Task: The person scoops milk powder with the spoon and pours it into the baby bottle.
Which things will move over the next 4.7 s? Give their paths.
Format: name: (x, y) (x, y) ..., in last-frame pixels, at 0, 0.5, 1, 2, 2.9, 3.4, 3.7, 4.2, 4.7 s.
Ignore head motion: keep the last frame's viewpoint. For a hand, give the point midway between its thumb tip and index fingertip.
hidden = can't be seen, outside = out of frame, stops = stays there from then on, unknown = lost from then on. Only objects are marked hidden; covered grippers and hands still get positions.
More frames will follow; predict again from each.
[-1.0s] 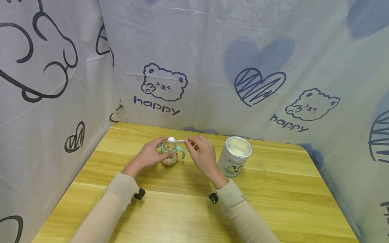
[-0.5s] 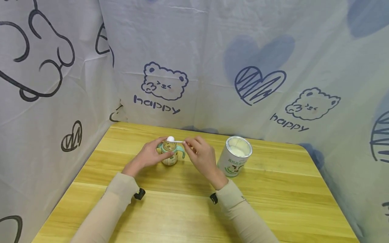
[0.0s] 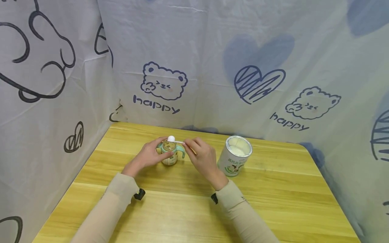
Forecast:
small white plastic spoon: (174, 140) (174, 141) (173, 141) (177, 141) (189, 139) (199, 137) (203, 137) (215, 136) (225, 137)
left hand: (171, 143) (170, 143) (170, 144) (171, 144) (175, 142) (180, 138) (184, 137) (194, 136) (205, 137)
right hand: (183, 143) (181, 145) (182, 146) (191, 136) (204, 135) (213, 135) (218, 134) (230, 135) (241, 137)

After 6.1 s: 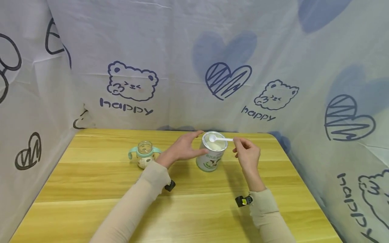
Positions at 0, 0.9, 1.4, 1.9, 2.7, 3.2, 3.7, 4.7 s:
right hand: (231, 138) (227, 140) (224, 141) (220, 141) (216, 144) (215, 146) (216, 145) (224, 139)

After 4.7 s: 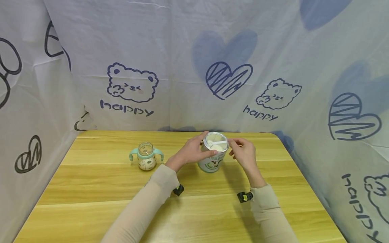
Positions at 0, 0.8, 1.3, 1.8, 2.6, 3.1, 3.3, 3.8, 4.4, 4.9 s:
small white plastic spoon: (216, 142) (218, 143) (218, 144) (218, 140) (219, 138) (217, 135) (214, 135) (201, 133) (188, 134) (177, 136)
right hand: (225, 139) (227, 137) (227, 137) (229, 137) (232, 136) (231, 133) (228, 132) (216, 131) (202, 130) (192, 131)

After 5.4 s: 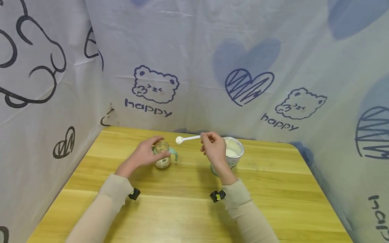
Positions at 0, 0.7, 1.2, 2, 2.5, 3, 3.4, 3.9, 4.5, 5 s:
small white plastic spoon: (185, 139) (176, 141) (172, 141) (170, 142) (167, 142) (168, 143) (166, 145) (167, 145) (166, 146) (169, 144)
right hand: (199, 135) (189, 136) (185, 136) (181, 137) (177, 140) (176, 142) (174, 146) (173, 147) (173, 150) (179, 144)

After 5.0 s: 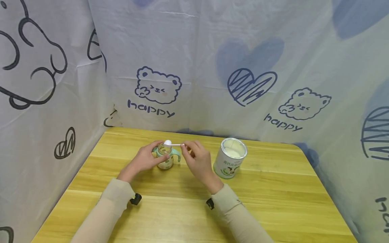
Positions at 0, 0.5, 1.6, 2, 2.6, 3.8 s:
small white plastic spoon: (172, 144) (180, 138) (217, 133) (227, 135) (237, 140) (237, 150)
right hand: (181, 145) (191, 137) (229, 132) (240, 134) (250, 139) (241, 146)

